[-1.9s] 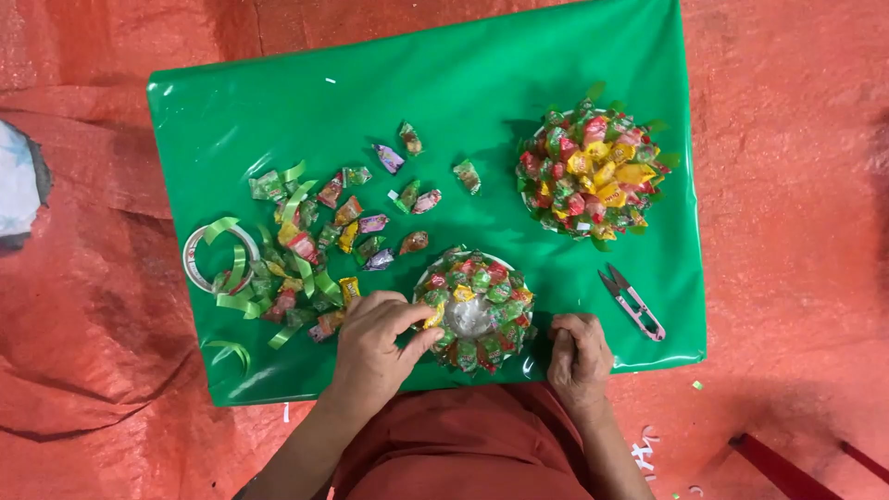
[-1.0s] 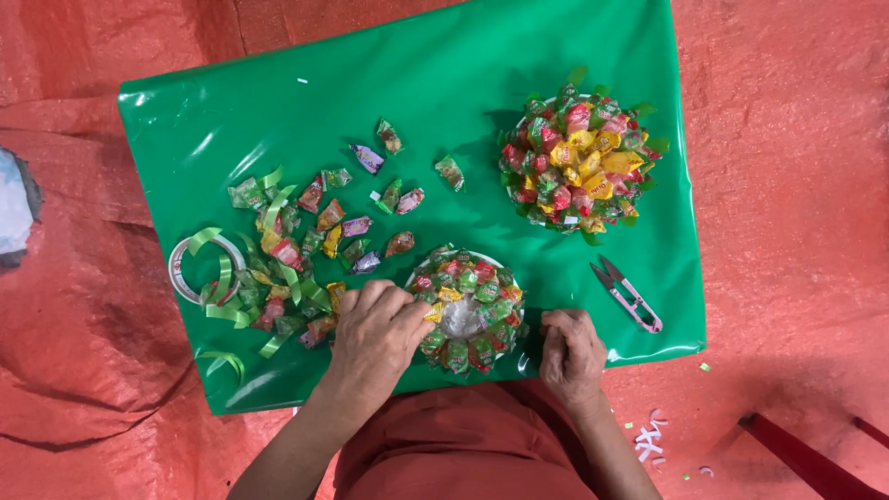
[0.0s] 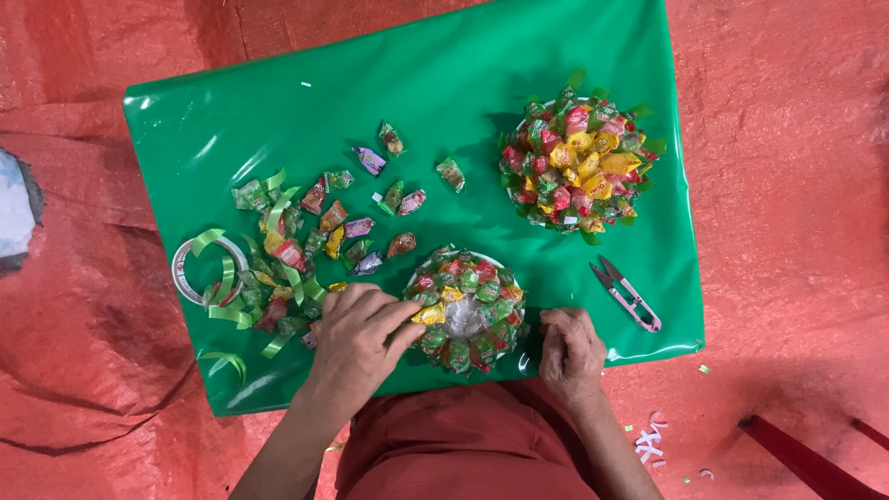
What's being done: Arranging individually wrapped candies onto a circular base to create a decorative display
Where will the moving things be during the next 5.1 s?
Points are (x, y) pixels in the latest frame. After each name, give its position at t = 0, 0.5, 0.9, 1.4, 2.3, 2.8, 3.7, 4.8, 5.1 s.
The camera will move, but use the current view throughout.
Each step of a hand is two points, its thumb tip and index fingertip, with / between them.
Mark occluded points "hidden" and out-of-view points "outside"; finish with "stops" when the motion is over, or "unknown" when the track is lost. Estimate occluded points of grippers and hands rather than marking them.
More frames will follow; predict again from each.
yellow wrapped candy: (335, 242) (335, 242) (335, 242) (335, 242) (335, 242) (335, 242) (335, 242) (320, 252) (366, 348)
left hand: (427, 323)/(418, 305) (430, 321)/(416, 320) (431, 325)/(425, 326) (430, 329)/(430, 322) (445, 314)/(427, 321) (438, 323)/(439, 324) (309, 279)/(308, 272) (318, 263)/(321, 239) (363, 355)/(370, 343)

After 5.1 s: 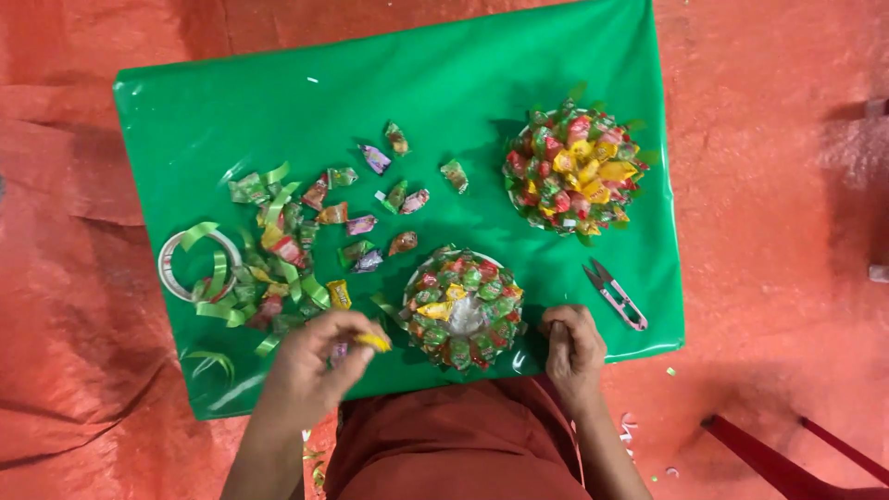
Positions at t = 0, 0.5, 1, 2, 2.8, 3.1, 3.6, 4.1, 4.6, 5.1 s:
round candy display with open foil center: (464, 310) (464, 310) (462, 304) (458, 304) (455, 300) (458, 303) (453, 310) (458, 300) (453, 289) (453, 289)
yellow wrapped candy: (372, 342) (453, 355) (492, 307) (467, 295) (451, 285) (444, 281) stops
yellow wrapped candy: (271, 236) (271, 236) (271, 236) (271, 236) (271, 236) (271, 236) (271, 236) (271, 236) (270, 234) (262, 252)
left hand: (370, 348)/(376, 337) (458, 365)/(461, 341) (452, 336)/(464, 327) (430, 335)/(456, 320) (450, 325)/(444, 337) (441, 321)/(455, 324) (376, 300)/(373, 251) (370, 305)/(382, 256) (257, 258)/(254, 240) (251, 256)/(259, 249)
right hand: (562, 320)/(545, 321) (520, 385)/(513, 359) (507, 298)/(512, 296) (478, 291)/(489, 284) (473, 294)/(486, 287) (560, 304)/(549, 282) (538, 366)/(542, 329) (549, 325)/(559, 284) (552, 303)/(553, 278) (554, 302)/(550, 283)

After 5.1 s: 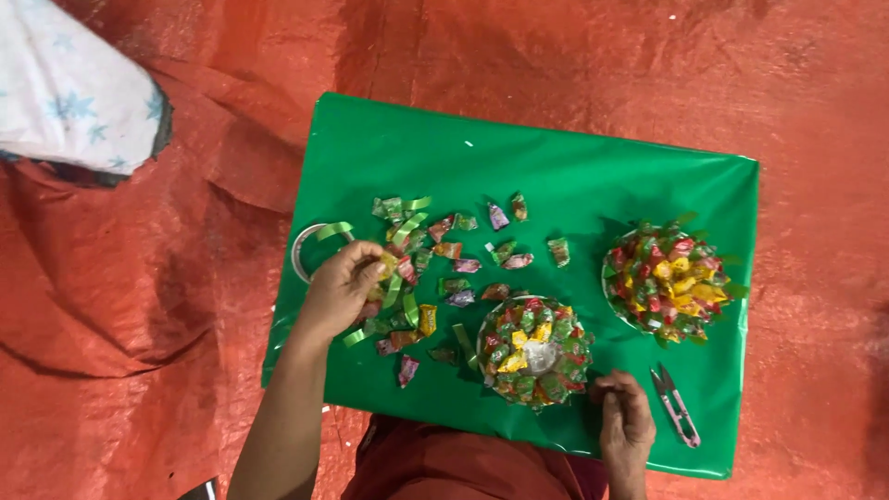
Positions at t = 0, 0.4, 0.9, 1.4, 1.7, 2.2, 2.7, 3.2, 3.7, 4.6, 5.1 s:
yellow wrapped candy: (386, 264) (433, 336) (541, 409) (580, 434) (578, 372) (554, 357) (552, 349) (550, 341) (547, 332) stops
left hand: (382, 265)/(387, 261) (433, 326)/(453, 313) (529, 420)/(535, 403) (509, 399)/(524, 378) (535, 324)/(548, 309) (534, 347)/(568, 318) (532, 342)/(568, 304) (533, 343)/(567, 303) (486, 300)/(486, 269) (355, 281)/(359, 266) (396, 305)/(398, 289)
right hand: (612, 395)/(613, 376) (624, 422)/(606, 415) (543, 420)/(541, 402) (589, 447)/(583, 440) (588, 377)/(593, 376) (561, 358)/(566, 355) (555, 353)/(560, 351) (553, 354)/(564, 348) (600, 432)/(607, 400) (616, 389)/(626, 360) (611, 390)/(620, 367)

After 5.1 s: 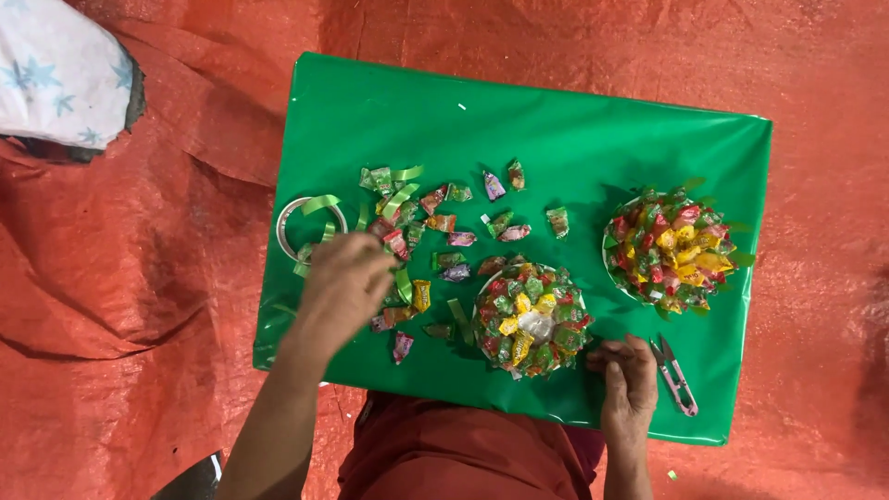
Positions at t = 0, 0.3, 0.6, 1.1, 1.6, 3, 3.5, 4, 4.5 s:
yellow wrapped candy: (421, 294) (423, 299) (422, 295) (424, 314) (539, 404) (561, 320) (552, 313) stops
left hand: (392, 282)/(393, 265) (424, 315)/(425, 282) (426, 308)/(419, 299) (420, 315)/(421, 302) (536, 412)/(530, 403) (528, 343)/(535, 330) (530, 340)/(532, 330) (482, 282)/(479, 248) (484, 296)/(477, 261)
right hand: (615, 363)/(624, 339) (612, 364)/(614, 346) (610, 365)/(604, 349) (634, 399)/(622, 389) (550, 418)/(555, 411) (571, 330)/(577, 331) (573, 328)/(588, 317) (598, 408)/(607, 366) (590, 392)/(607, 352)

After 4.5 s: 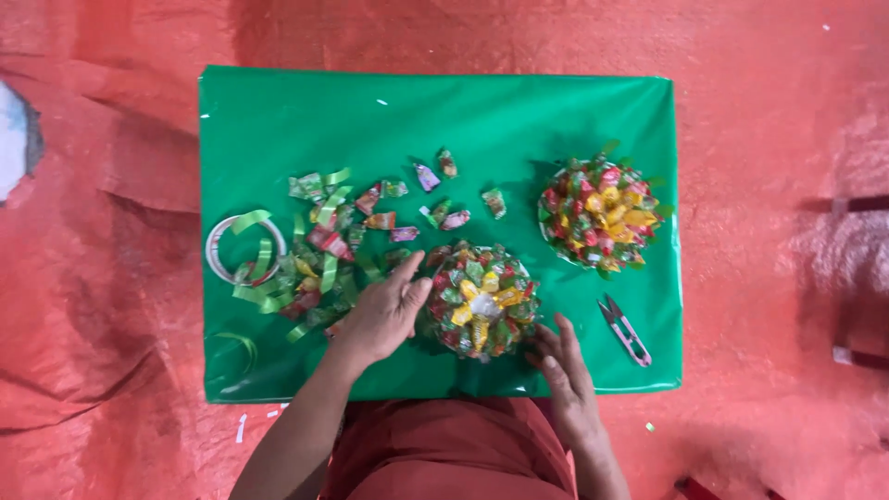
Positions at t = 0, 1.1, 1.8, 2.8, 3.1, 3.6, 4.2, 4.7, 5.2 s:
yellow wrapped candy: (304, 267) (297, 263) (472, 357) (498, 312) (497, 310) (496, 307) (494, 302) (505, 301) (505, 301)
left hand: (427, 283)/(420, 251) (307, 272)/(299, 262) (462, 364)/(471, 328) (473, 309)/(481, 312) (471, 310)/(478, 313) (470, 312)/(475, 316) (472, 323)/(473, 315) (459, 321)/(483, 311) (423, 282)/(418, 246)
right hand: (549, 359)/(560, 318) (559, 328)/(556, 303) (502, 365)/(486, 341) (515, 320)/(517, 319) (513, 317)/(516, 324) (511, 313)/(518, 328) (506, 309)/(515, 322) (576, 330)/(570, 326) (545, 362)/(549, 320)

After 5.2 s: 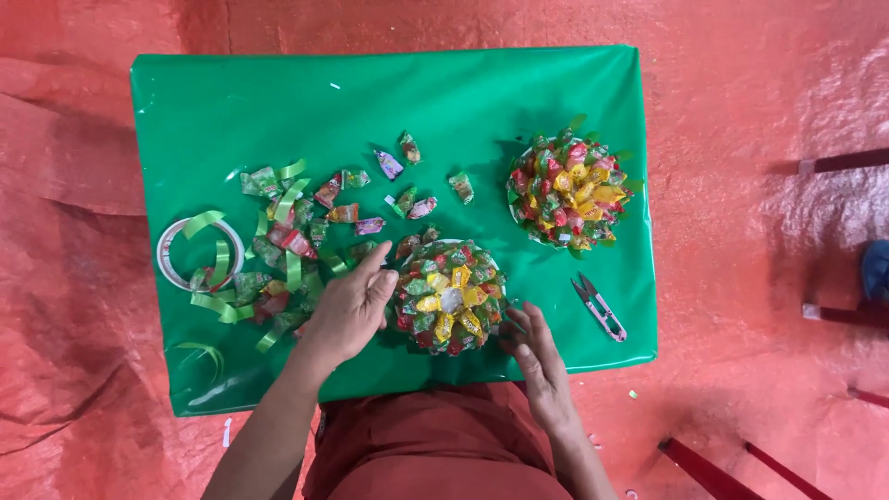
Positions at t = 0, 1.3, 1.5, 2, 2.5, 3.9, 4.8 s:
yellow wrapped candy: (275, 287) (276, 290) (276, 290) (336, 284) (353, 284) stops
yellow wrapped candy: hidden (280, 211) (280, 211) (280, 211) hidden (284, 246) (317, 240)
left hand: (392, 277)/(386, 240) (296, 297)/(285, 284) (292, 296)/(277, 295) (340, 294)/(339, 270) (290, 217)/(273, 189) (270, 248)/(282, 228) (282, 279)/(286, 267)
right hand: (523, 348)/(527, 305) (552, 329)/(554, 305) (551, 328)/(554, 306) (550, 328)/(547, 313) (546, 325)/(537, 319) (546, 330)/(531, 325) (544, 327)/(529, 325)

